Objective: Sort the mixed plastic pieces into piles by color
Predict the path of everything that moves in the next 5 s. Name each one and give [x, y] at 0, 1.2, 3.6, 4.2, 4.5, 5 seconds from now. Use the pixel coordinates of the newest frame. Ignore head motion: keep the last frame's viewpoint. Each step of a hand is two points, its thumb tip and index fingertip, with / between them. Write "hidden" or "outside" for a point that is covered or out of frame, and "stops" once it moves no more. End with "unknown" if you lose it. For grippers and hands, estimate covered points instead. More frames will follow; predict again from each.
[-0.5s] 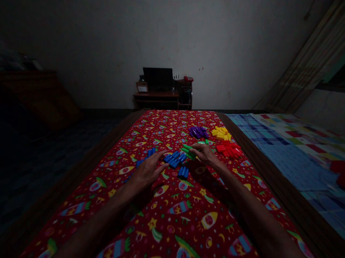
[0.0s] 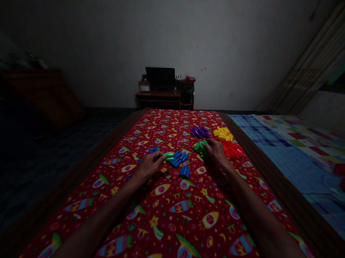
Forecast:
green plastic piece: [169, 156] [147, 177] hidden hidden hidden hidden
blue plastic piece: [185, 172] [185, 172] hidden [183, 169] [186, 169] [223, 166]
bunch of blue plastic pieces: [178, 158] [178, 158] [169, 154] [169, 171] [165, 174] [165, 174]
left hand: [166, 156]/[163, 162] [147, 181]/[147, 175] [160, 149]/[165, 145] [160, 155]/[166, 151] stops
right hand: [205, 144]/[203, 141] [205, 143]/[204, 142] [168, 162]/[170, 149] [186, 173]/[182, 164] [190, 171]/[186, 170] [227, 165]/[229, 169]

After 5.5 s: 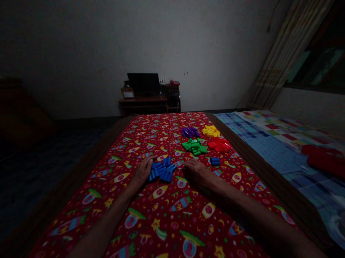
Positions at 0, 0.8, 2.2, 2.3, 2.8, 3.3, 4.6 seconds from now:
bunch of blue plastic pieces: [162, 171] [162, 171] [162, 171] [162, 171] [162, 171] [162, 171] [215, 164]
left hand: [153, 160]/[157, 158] [154, 160]/[158, 159] [189, 170]/[187, 160] [182, 166]/[182, 159] [191, 170]/[187, 153] [164, 174]/[166, 169] [159, 169]/[159, 167]

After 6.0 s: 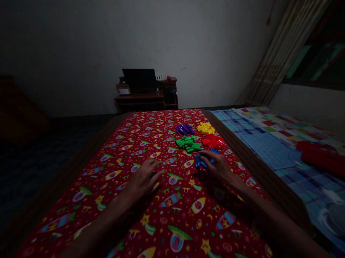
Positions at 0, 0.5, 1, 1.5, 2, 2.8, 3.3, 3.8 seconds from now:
left hand: [162, 174]/[163, 169] [179, 169]/[178, 167] [187, 164]/[192, 158] [198, 163]/[199, 152] [207, 177]/[202, 156] [205, 171]/[205, 155] [173, 163]/[176, 150] [109, 160]/[113, 157]
right hand: [202, 159]/[197, 155] [221, 156]/[217, 155] [220, 157]/[214, 158] [211, 155]/[204, 153] [209, 174]/[206, 156] [206, 156]/[202, 151] [235, 135]/[226, 137] [230, 134]/[225, 137]

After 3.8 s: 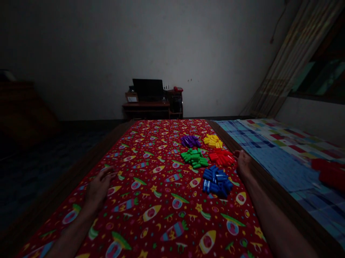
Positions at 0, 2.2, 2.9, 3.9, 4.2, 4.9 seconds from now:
bunch of blue plastic pieces: [217, 181] hidden [208, 186] hidden hidden hidden
bunch of green plastic pieces: [195, 158] hidden [178, 171] hidden hidden hidden
bunch of purple plastic pieces: [190, 142] hidden [163, 159] hidden hidden hidden
bunch of yellow plastic pieces: [213, 141] hidden [173, 152] hidden hidden hidden
bunch of red plastic pieces: [222, 157] hidden [195, 172] hidden hidden hidden
heap of mixed-color plastic pieces: hidden hidden hidden [153, 166] [151, 169] [147, 161]
left hand: [110, 173]/[114, 169] [107, 176]/[107, 173] [220, 221]/[223, 211] [142, 172]/[146, 166] [142, 186]/[137, 166] [158, 173]/[161, 166]

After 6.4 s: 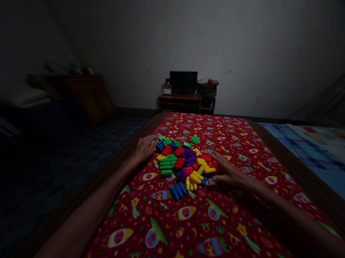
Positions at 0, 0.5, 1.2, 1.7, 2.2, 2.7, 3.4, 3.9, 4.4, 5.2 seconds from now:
heap of mixed-color plastic pieces: [183, 162] [173, 167] [178, 166] [178, 169] [208, 167] [206, 166] [208, 161] [206, 163] [205, 164] [209, 158]
yellow plastic piece: hidden hidden hidden hidden hidden hidden hidden [230, 166] [222, 163] [229, 164]
left hand: [159, 141]/[159, 137] [166, 136]/[172, 135] [179, 135]/[184, 134] [162, 211]/[161, 168] [198, 169]/[199, 148] [197, 154]/[205, 142] [210, 187]/[210, 162] [152, 167]/[153, 158] [184, 155]/[187, 147] [222, 189]/[232, 186]
right hand: [210, 177]/[206, 154] [184, 162]/[180, 147] [198, 128]/[194, 130] [177, 144]/[180, 149] [230, 143]/[221, 146] [226, 149]/[215, 147] [212, 186]/[207, 168] [251, 172]/[246, 166] [228, 159]/[222, 152] [236, 167]/[229, 164]

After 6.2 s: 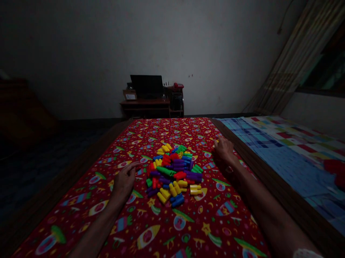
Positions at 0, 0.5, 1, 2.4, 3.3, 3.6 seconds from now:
yellow plastic piece: [167, 148] [167, 148] [167, 148] [202, 138] [209, 146] hidden
yellow plastic piece: [161, 152] [161, 152] [161, 152] [161, 152] [164, 143] [209, 140]
right hand: [213, 141]/[212, 142] [192, 159]/[190, 160] [199, 145]/[196, 143] [201, 140]/[202, 132] [164, 145]/[162, 143] [207, 139]/[206, 136]

